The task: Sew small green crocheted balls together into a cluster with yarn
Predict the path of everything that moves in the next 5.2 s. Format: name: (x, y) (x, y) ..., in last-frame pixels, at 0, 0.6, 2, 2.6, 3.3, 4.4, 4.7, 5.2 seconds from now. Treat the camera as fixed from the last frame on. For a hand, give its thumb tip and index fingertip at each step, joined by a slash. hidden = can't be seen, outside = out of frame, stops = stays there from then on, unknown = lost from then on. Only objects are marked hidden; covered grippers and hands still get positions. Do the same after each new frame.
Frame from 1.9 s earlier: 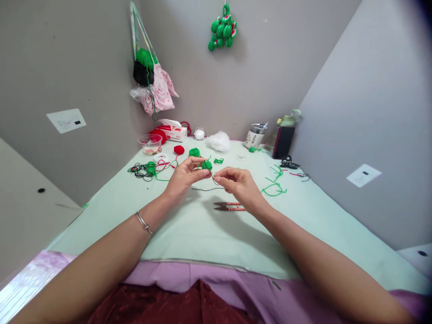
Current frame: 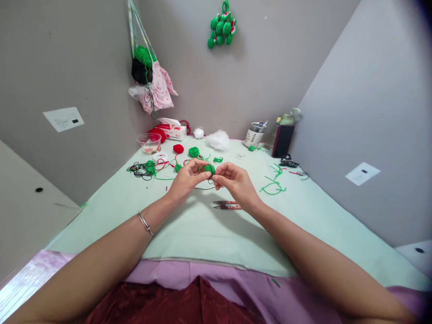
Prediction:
small green crocheted ball: (210, 169) (214, 177) (216, 180) (208, 169) (207, 168) (210, 172) (211, 175) (215, 180)
sewing needle: (212, 174) (221, 172) (225, 172) (216, 171) (216, 172) (215, 174) (218, 172) (223, 170)
left hand: (212, 173)/(208, 167) (217, 181)/(214, 174) (218, 185)/(219, 175) (209, 170)/(210, 164) (209, 170)/(208, 163) (211, 173)/(209, 168) (213, 176)/(211, 171) (218, 182)/(219, 177)
right hand: (212, 175)/(217, 174) (224, 164)/(223, 167) (235, 155)/(238, 159) (222, 172)/(220, 176) (222, 174)/(221, 179) (216, 175)/(217, 178) (216, 178)/(217, 174) (218, 172)/(219, 174)

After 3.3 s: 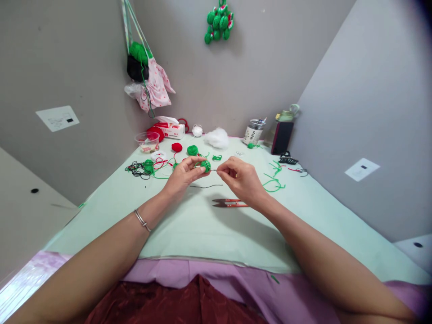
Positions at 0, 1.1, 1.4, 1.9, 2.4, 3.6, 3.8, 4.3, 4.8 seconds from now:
small green crocheted ball: (205, 167) (208, 170) (209, 173) (213, 178) (215, 181) (207, 170) (207, 171) (207, 171) (210, 174)
sewing needle: (214, 170) (213, 172) (216, 170) (222, 167) (228, 164) (216, 170) stops
left hand: (207, 168)/(207, 161) (210, 171)/(207, 166) (212, 174)/(209, 169) (216, 180)/(217, 175) (218, 185)/(218, 178) (209, 178)/(209, 164) (209, 178)/(209, 164) (210, 178)/(210, 165) (211, 180)/(218, 168)
right hand: (221, 172)/(219, 177) (214, 173)/(215, 176) (214, 176)/(215, 172) (216, 170)/(218, 172) (227, 158)/(233, 165) (221, 169)/(218, 175) (222, 169)/(218, 174) (222, 169)/(218, 175) (220, 172)/(217, 175)

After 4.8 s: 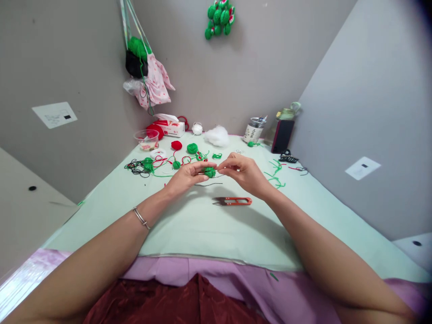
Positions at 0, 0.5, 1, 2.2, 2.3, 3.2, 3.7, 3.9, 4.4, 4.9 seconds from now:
left hand: (212, 178)/(218, 166) (213, 176)/(212, 168) (214, 175)/(213, 167) (218, 178)/(215, 174) (218, 180)/(214, 176) (215, 178)/(213, 169) (214, 177)/(211, 170) (214, 176)/(212, 169) (212, 174)/(210, 166) (211, 174)/(209, 166)
right hand: (220, 170)/(217, 173) (222, 170)/(217, 172) (220, 170)/(219, 172) (216, 173)/(209, 176) (214, 174)/(209, 177) (218, 163)/(219, 164) (219, 167)/(215, 172) (222, 162)/(223, 165) (219, 167)/(216, 168) (219, 172)/(214, 175)

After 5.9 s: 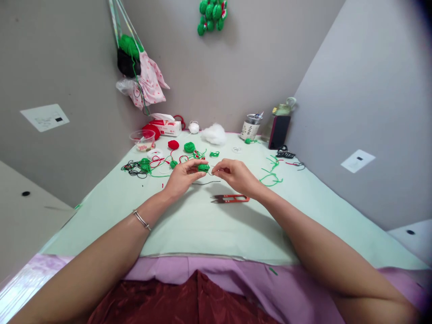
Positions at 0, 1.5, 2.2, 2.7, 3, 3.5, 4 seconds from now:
small green crocheted ball: (203, 167) (205, 170) (211, 177) (212, 183) (210, 185) (205, 179) (202, 175)
left hand: (208, 175)/(209, 165) (212, 174)/(205, 169) (218, 184)/(211, 180) (218, 184)/(216, 186) (216, 180)/(213, 187) (211, 172)/(205, 178) (207, 170)/(209, 169)
right hand: (217, 173)/(211, 176) (208, 175)/(211, 174) (214, 166)/(214, 169) (232, 170)/(228, 172) (217, 179)/(216, 182) (214, 168)/(214, 174) (220, 185)/(222, 180)

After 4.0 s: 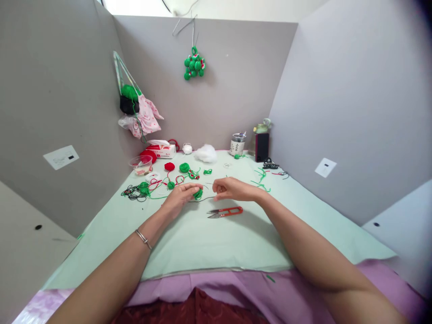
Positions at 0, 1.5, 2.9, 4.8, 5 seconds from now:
small green crocheted ball: (198, 193) (201, 193) hidden (178, 185) (180, 184)
left hand: (201, 188)/(203, 187) (204, 197)/(206, 182) (197, 191)/(201, 183) (184, 180)/(183, 178) (181, 188)/(183, 183)
right hand: (214, 201)/(216, 196) (206, 187)/(209, 196) (224, 196)/(221, 198) (225, 169)/(228, 173) (224, 168)/(228, 173)

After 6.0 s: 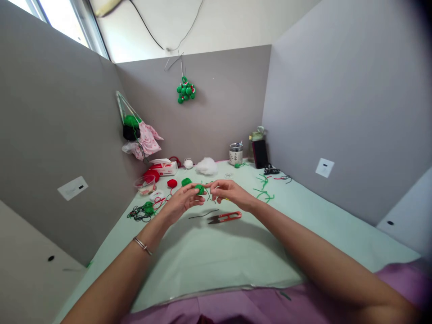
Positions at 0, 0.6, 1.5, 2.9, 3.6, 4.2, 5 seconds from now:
small green crocheted ball: (199, 190) (201, 208) (202, 214) (200, 216) hidden hidden (198, 211)
left hand: (200, 190)/(204, 187) (196, 197)/(192, 198) (204, 201)/(210, 210) (201, 203)/(205, 192) (203, 204)/(207, 195) (202, 206)/(207, 198) (201, 203)/(201, 204)
right hand: (212, 192)/(212, 195) (213, 190)/(216, 194) (207, 197)/(209, 202) (204, 201)/(202, 205) (206, 201)/(204, 205) (206, 202)/(206, 206) (205, 205)/(203, 208)

